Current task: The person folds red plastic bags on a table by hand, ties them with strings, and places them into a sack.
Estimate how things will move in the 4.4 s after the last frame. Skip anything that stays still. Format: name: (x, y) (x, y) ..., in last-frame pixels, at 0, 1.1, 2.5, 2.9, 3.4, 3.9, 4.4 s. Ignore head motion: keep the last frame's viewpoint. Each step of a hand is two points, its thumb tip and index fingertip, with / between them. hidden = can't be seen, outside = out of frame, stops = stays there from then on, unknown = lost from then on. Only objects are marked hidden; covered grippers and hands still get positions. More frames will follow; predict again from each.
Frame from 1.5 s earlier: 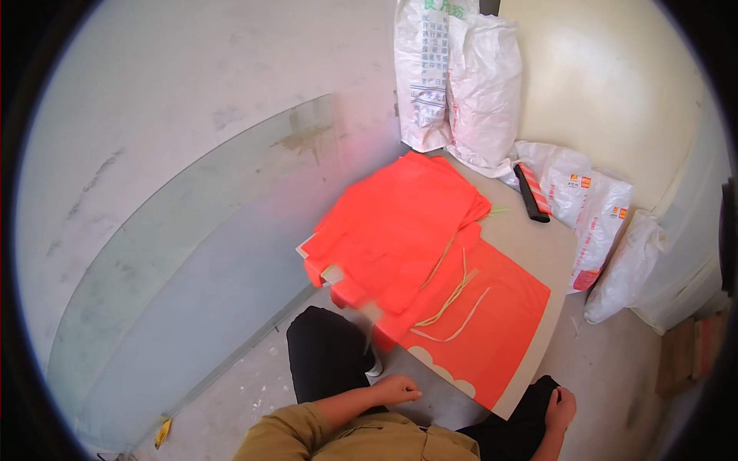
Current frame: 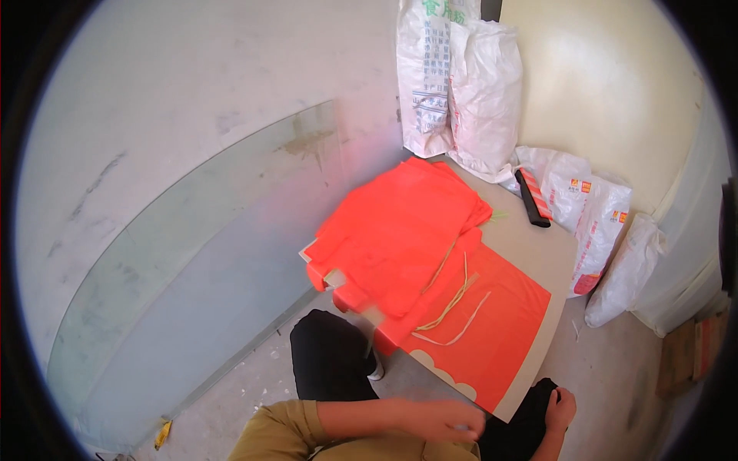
left hand: (467, 443)/(464, 438) outside outside outside stops

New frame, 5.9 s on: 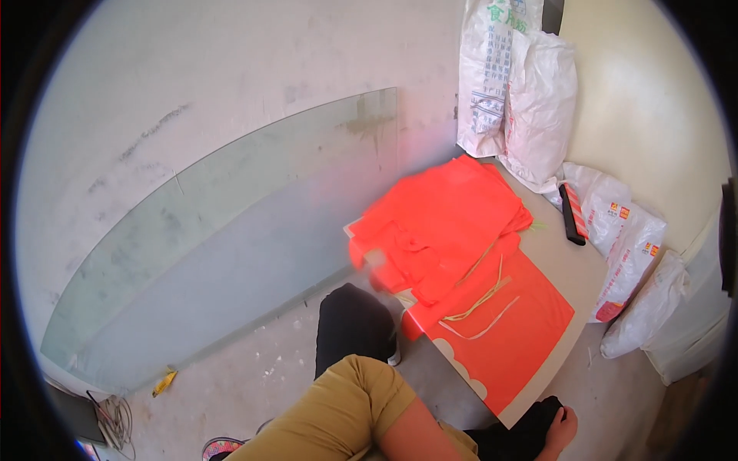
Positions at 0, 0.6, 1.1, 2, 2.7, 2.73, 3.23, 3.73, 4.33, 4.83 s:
left hand: outside outside outside outside outside outside outside outside (411, 391)/(405, 389) (401, 396)/(395, 391)

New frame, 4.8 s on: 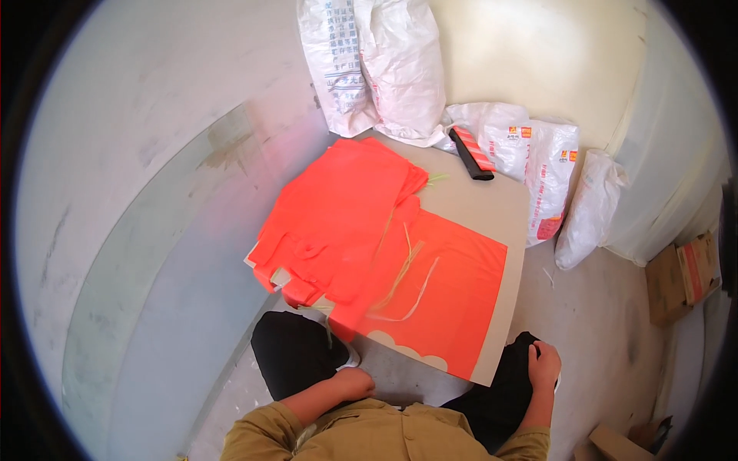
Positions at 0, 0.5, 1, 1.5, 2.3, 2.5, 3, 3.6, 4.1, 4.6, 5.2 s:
left hand: (372, 395)/(364, 392) (356, 404)/(348, 398) (344, 402)/(333, 391) (353, 346)/(351, 344) (299, 254)/(317, 253) (296, 255)/(315, 253) (308, 261)/(309, 248) (311, 254)/(310, 246) (310, 255)/(309, 247) (306, 241)/(306, 236) (305, 256)/(306, 244)

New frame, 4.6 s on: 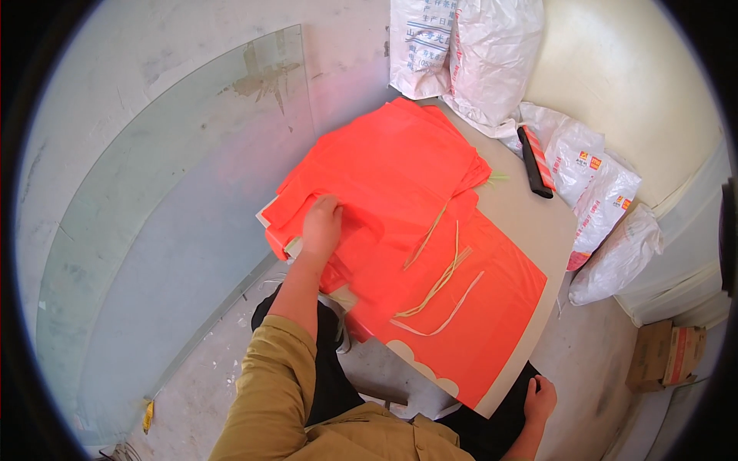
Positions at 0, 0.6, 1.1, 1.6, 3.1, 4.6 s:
red plastic bag: (387, 192) (388, 192) (388, 192) (389, 191) (400, 192) (453, 298)
left hand: (337, 209)/(338, 202) (331, 225)/(337, 212) (331, 227)/(340, 219) (343, 207)/(344, 200) (383, 234)/(379, 228) (384, 369)/(385, 359)

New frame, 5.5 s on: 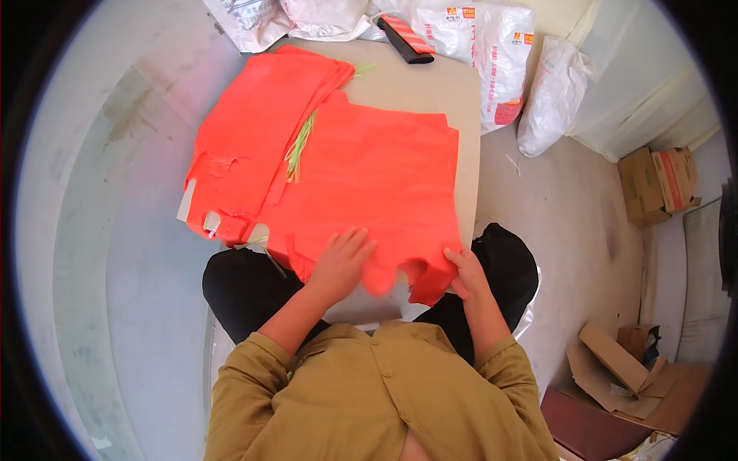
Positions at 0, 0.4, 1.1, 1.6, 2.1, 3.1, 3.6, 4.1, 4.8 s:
red plastic bag: (381, 194) (381, 194) (393, 197) (391, 217) (404, 229) (385, 214) (389, 212) (395, 196) (387, 193)
left hand: (356, 265)/(373, 242) (353, 256)/(371, 228) (354, 227)/(357, 219) (350, 242)/(351, 235) (348, 253)/(350, 243) (357, 240)/(361, 239) (359, 239)/(362, 237) (416, 278)/(416, 284) (364, 277)/(366, 275)
right hand: (447, 248)/(439, 239) (449, 258)/(438, 239) (445, 266)/(427, 249) (465, 221)/(465, 208) (483, 231)/(486, 217) (440, 210)/(441, 189) (427, 243)/(428, 226) (449, 211)/(448, 190) (408, 264)/(406, 248)

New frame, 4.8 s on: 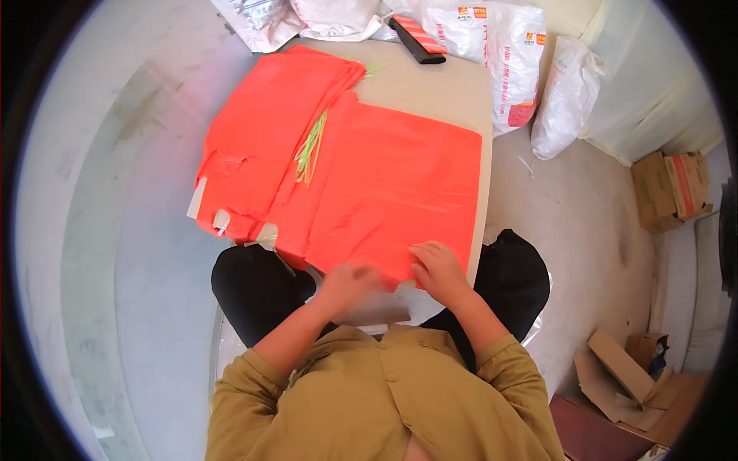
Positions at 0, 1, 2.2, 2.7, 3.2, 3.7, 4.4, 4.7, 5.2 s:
left hand: (370, 278)/(373, 276) (318, 269)/(321, 264) (316, 285)/(313, 257) (368, 248)/(364, 240) (368, 260)/(373, 250) (370, 265)/(379, 256) (385, 261)/(377, 249) (383, 259)/(378, 240) (379, 258)/(387, 235)
right hand: (416, 266)/(414, 250) (475, 253)/(479, 240) (448, 324)/(452, 304) (457, 319)/(459, 300) (437, 270)/(430, 265) (411, 254)/(402, 243) (402, 249)/(400, 237) (407, 278)/(402, 268) (392, 289)/(384, 281)

